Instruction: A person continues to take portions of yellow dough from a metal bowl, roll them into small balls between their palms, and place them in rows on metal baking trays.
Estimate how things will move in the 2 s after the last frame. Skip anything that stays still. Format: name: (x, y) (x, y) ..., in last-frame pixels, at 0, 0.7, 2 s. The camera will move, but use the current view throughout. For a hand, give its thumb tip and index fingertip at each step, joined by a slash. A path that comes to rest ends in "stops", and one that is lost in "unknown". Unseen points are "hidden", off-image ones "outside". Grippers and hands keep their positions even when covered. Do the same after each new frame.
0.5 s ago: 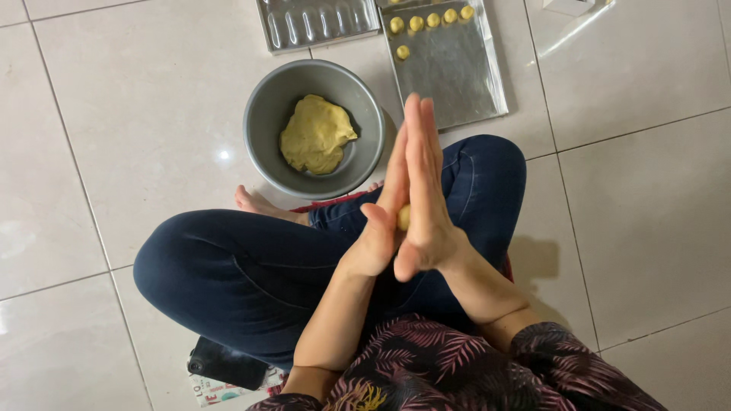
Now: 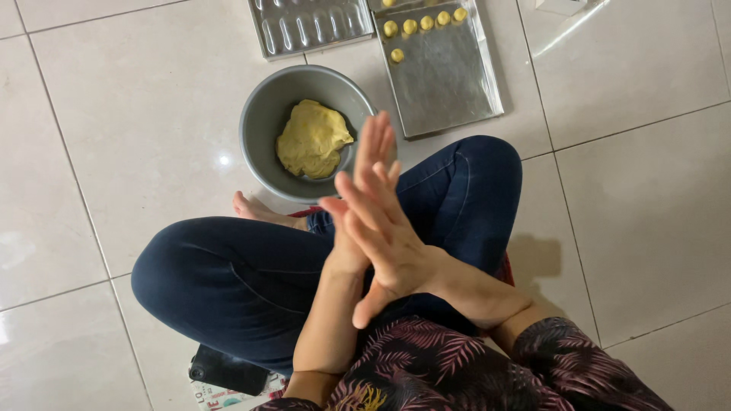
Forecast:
left hand: (322, 205)/(370, 118) (333, 204)/(385, 119) (310, 189)/(364, 113)
right hand: (360, 289)/(360, 174) (378, 282)/(382, 141) (343, 313)/(318, 193)

